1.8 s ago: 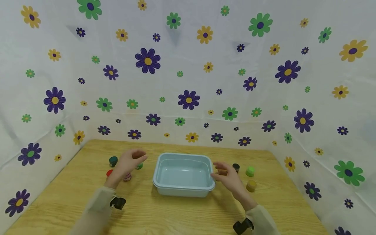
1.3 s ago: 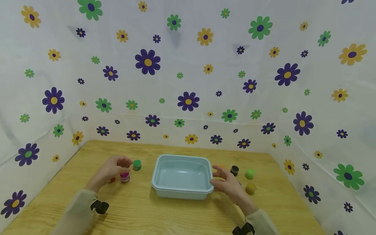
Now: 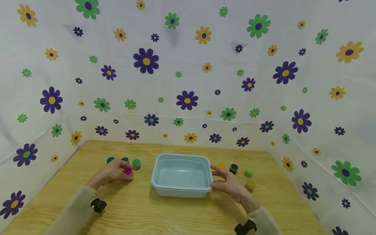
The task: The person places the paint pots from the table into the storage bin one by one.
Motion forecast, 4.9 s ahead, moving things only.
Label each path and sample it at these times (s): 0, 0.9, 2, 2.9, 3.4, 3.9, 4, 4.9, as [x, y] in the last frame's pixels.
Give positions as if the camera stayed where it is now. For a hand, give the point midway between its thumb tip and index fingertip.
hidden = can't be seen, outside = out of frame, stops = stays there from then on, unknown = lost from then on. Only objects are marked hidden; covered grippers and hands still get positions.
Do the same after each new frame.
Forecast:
magenta paint pot: [129, 174] [141, 163] [175, 162] [192, 170] [194, 172] [192, 171] [192, 172] [197, 172]
left hand: [135, 172] [147, 162] [180, 161] [195, 170] stops

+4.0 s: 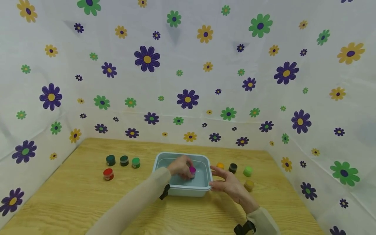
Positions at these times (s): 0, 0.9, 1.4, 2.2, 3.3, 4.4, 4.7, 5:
left hand: [194, 171] [195, 170] [196, 168] [190, 157] [154, 151] [123, 160] [120, 164] [119, 169]

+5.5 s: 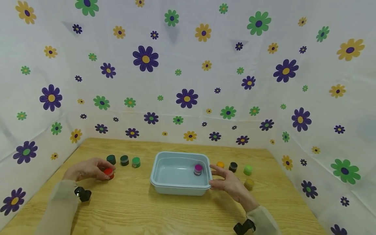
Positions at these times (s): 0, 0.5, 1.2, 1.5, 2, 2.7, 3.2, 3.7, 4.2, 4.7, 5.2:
red paint pot: [109, 174] [111, 171] [127, 165] [136, 161] [146, 156] [160, 158] [173, 162] [183, 170] [191, 173] [192, 174] [193, 175]
left hand: [116, 171] [118, 169] [132, 164] [141, 159] [151, 154] [165, 156] [177, 160] [187, 169] [194, 173] stops

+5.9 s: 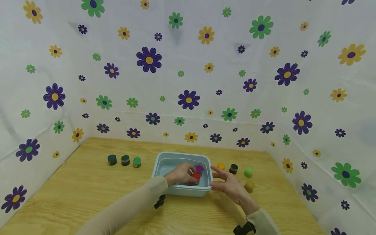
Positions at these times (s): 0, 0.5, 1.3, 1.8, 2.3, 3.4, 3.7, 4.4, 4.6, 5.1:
left hand: [197, 176] [197, 175] [197, 171] [194, 163] [182, 156] [151, 149] [146, 150] [145, 160] [145, 161] [148, 157]

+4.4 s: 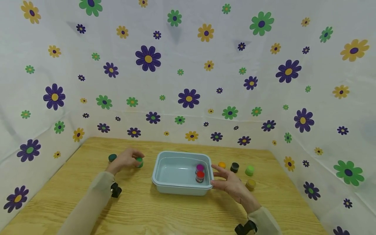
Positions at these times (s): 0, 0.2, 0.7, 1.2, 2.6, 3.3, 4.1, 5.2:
bright green paint pot: [139, 162] [140, 163] [143, 159] [149, 154] [182, 163] [189, 167] [189, 171] [191, 170]
left hand: [145, 159] [145, 161] [148, 156] [154, 150] [186, 160] [192, 165] [192, 169] [191, 169]

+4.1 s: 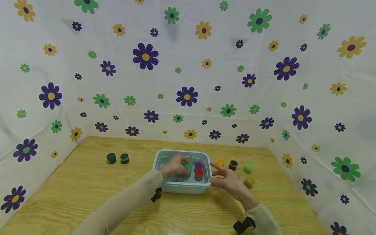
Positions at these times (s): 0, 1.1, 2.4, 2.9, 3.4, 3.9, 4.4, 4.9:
left hand: [190, 167] [190, 168] [186, 155] [175, 150] [154, 151] [137, 148] [129, 151] [131, 157]

